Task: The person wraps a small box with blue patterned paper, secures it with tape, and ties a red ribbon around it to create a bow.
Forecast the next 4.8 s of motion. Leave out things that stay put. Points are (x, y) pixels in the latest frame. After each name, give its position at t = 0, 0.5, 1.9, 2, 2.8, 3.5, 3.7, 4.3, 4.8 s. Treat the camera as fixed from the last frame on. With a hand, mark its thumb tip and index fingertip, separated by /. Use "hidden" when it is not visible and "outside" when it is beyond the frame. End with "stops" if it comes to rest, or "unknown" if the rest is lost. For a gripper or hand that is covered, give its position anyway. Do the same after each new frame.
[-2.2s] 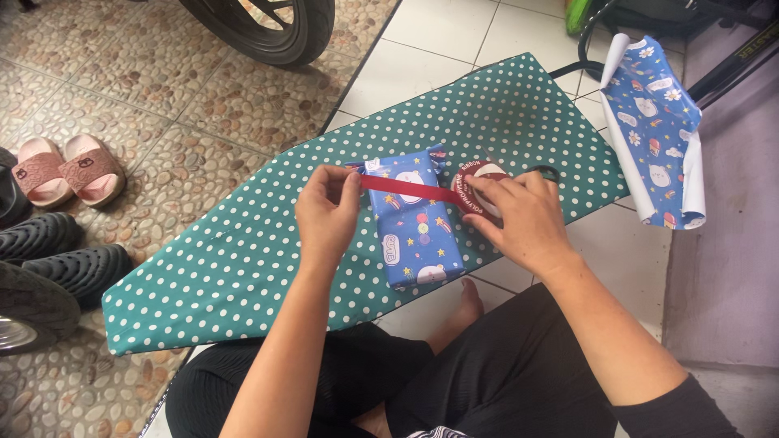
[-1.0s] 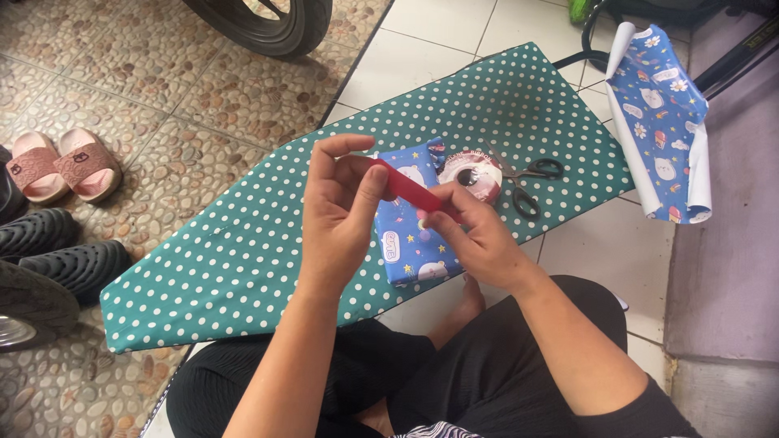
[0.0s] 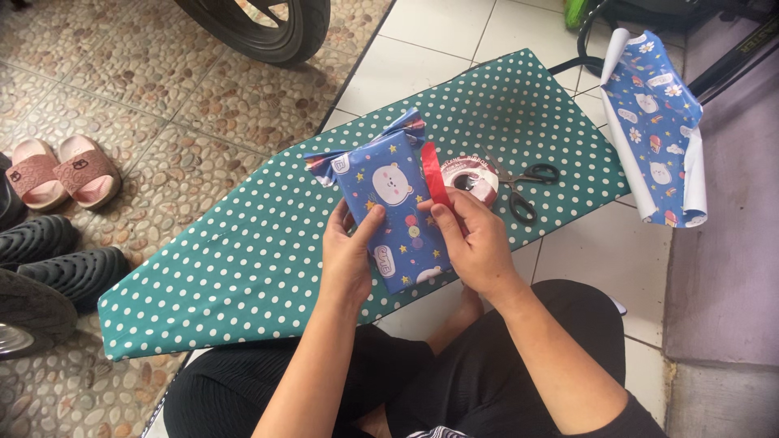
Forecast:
box wrapped in blue patterned paper: (393, 213) (388, 199) (375, 208) (375, 208) (379, 192) (383, 193) (382, 194) (359, 196) (323, 215)
red ribbon strip: (435, 176) (444, 168) (383, 175) (382, 178) (377, 185) (377, 185) (375, 182) (349, 176) (313, 210)
left hand: (381, 210)/(354, 194) (392, 231)/(346, 178) (383, 239)/(260, 160) (387, 234)/(322, 169) (372, 215)/(371, 164) (376, 190)/(366, 159) (382, 195)/(368, 161) (365, 195)/(335, 170) (285, 195)/(287, 186)
right hand: (434, 208)/(424, 205) (447, 207)/(422, 194) (394, 209)/(405, 200) (394, 211)/(404, 202) (397, 225)/(398, 220) (403, 232)/(420, 206) (400, 237)/(418, 192) (389, 242)/(410, 193) (389, 255)/(400, 233)

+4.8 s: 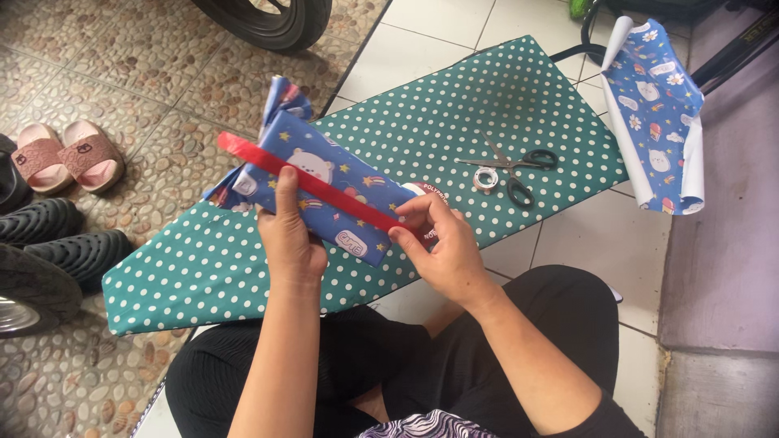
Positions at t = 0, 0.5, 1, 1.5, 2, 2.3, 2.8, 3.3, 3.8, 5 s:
box wrapped in blue patterned paper: (326, 192) (355, 193) (367, 227) (378, 205) (376, 194) (366, 203) (314, 205) (356, 219) (380, 205) (372, 209)
red ribbon strip: (316, 186) (357, 153) (407, 172) (439, 165) (421, 168) (410, 170) (391, 173) (400, 202) hidden (311, 164)
red and white ribbon spool: (425, 195) (425, 195) (425, 195) (423, 202) (420, 212) (418, 219) (402, 210) (406, 242) stops
left hand: (290, 170)/(292, 164) (337, 165)/(324, 164) (292, 192)/(338, 178) (299, 173)/(350, 157) (300, 162)/(351, 148) (310, 151)/(347, 152) (261, 158)/(283, 156) (313, 179)/(326, 181) (331, 196)/(313, 176) (324, 156)/(301, 113)
right hand: (389, 231)/(401, 210) (387, 202)/(387, 182) (423, 186)/(406, 171) (421, 164)/(423, 162) (408, 181)/(394, 175) (414, 185)/(401, 178) (426, 164)/(431, 165) (414, 204)/(411, 184) (395, 199)/(407, 169) (376, 167)/(374, 161)

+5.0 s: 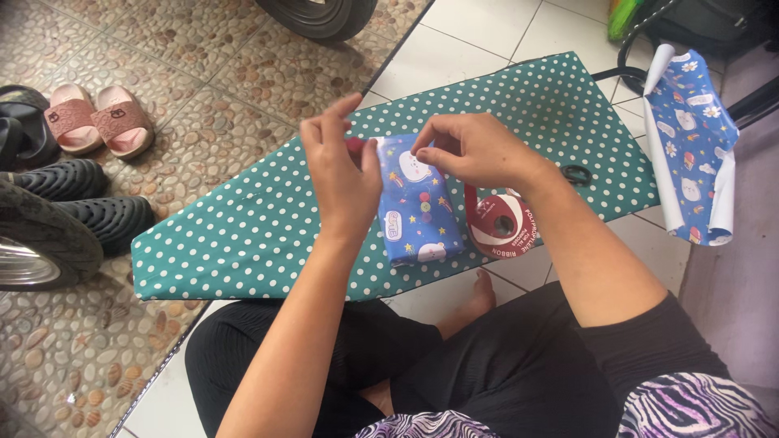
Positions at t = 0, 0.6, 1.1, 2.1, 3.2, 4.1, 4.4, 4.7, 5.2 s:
red ribbon strip: (355, 147) (331, 125) (386, 103) (434, 134) (429, 129) (435, 128) (422, 130) (424, 121) (435, 97)
red and white ribbon spool: (502, 225) (502, 225) (501, 200) (480, 180) (485, 170) (492, 145) (494, 138) stops
left hand: (369, 141)/(357, 94) (314, 89)/(303, 41) (395, 101)/(396, 52) (413, 163)/(421, 138) (433, 150)/(428, 145) (417, 152)/(420, 148) (414, 143)/(422, 138) (413, 137)/(415, 121) (418, 118)/(425, 114)
right hand: (420, 158)/(417, 152) (446, 166)/(444, 157) (434, 139)/(433, 131) (428, 147)/(426, 136) (439, 134)/(405, 100) (462, 120)/(482, 78) (419, 180)/(427, 153) (435, 152)/(430, 145) (441, 131)/(431, 122)

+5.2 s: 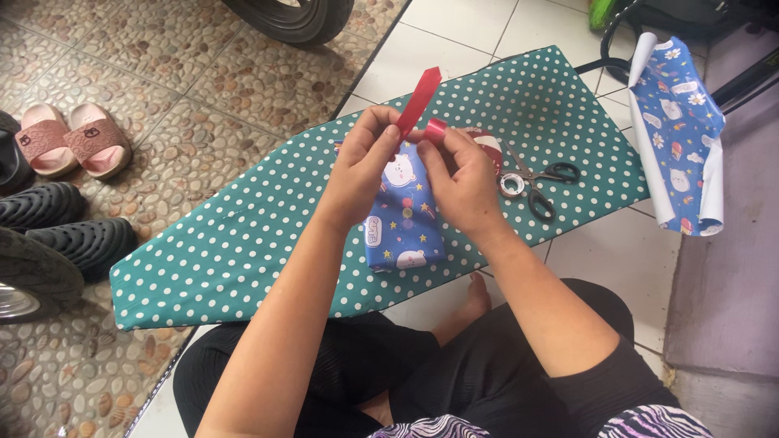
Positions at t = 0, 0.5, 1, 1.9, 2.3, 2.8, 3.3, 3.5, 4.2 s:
red ribbon strip: (414, 109) (360, 73) (407, 77) (411, 126) (390, 115) (413, 108) (449, 73) (457, 80) (471, 69)
left hand: (397, 131)/(405, 126) (354, 98)/(363, 95) (395, 95)/(404, 89) (372, 158)/(385, 144) (375, 152)/(384, 155) (400, 133)/(415, 131) (429, 94)/(441, 91) (434, 99)/(443, 101) (457, 91)/(461, 86)
right hand: (422, 144)/(412, 134) (450, 134)/(440, 123) (434, 127)/(428, 105) (425, 105)/(427, 92) (436, 90)/(443, 66) (434, 106)/(431, 88) (458, 86)/(445, 73) (465, 89)/(450, 70) (474, 72)/(466, 49)

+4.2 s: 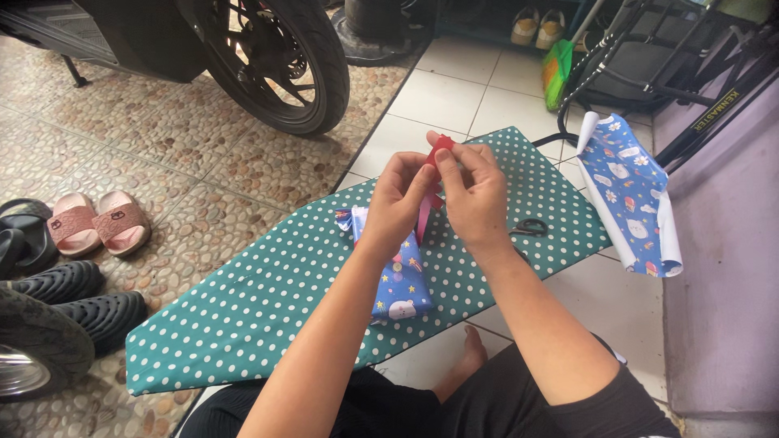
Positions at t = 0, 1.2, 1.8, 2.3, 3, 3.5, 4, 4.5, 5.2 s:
red ribbon strip: (438, 152) (433, 162) (436, 162) (445, 167) (447, 171) (434, 157) (428, 150) (425, 155) (411, 150)
black-handled scissors: (521, 232) (527, 231) (494, 228) (487, 213) (485, 209) (505, 204) (526, 240) (503, 232) (503, 232)
left hand: (429, 168)/(433, 164) (429, 168)/(437, 162) (432, 166)/(440, 160) (442, 174)/(453, 153) (445, 176)/(453, 171) (430, 162)/(441, 152) (423, 150)/(433, 147) (423, 153)/(433, 149) (406, 150)/(414, 134)
right hand: (440, 154)/(434, 138) (536, 250)/(546, 235) (513, 249)/(485, 261) (506, 222)/(478, 244) (503, 227)/(477, 246) (495, 222)/(511, 215) (531, 265)/(543, 228) (420, 206)/(418, 187) (517, 180)/(516, 182)

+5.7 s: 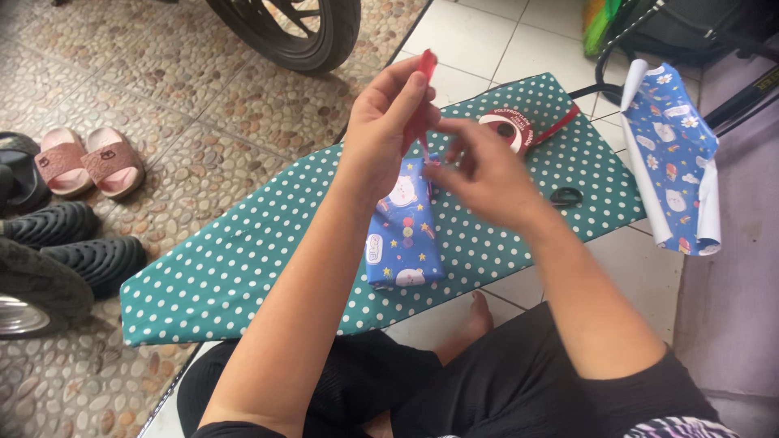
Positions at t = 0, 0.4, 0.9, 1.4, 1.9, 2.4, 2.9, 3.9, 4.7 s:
red ribbon strip: (424, 79) (411, 107) (402, 113) (372, 124) (331, 142) (328, 117) (316, 119) (386, 109) (398, 97)
left hand: (419, 78)/(430, 61) (414, 97)/(421, 71) (393, 107)/(398, 85) (366, 164)/(374, 163) (338, 161)/(348, 158) (338, 148)/(347, 146) (327, 140)/(334, 139) (375, 131)/(384, 131) (396, 137)/(409, 112)
right hand: (437, 174)/(445, 139) (392, 170)/(404, 159) (395, 147)/(400, 133) (417, 126)/(418, 116) (478, 88)/(477, 80) (475, 102)/(474, 91) (472, 111)/(475, 98) (403, 119)/(413, 107) (373, 96)/(388, 93)

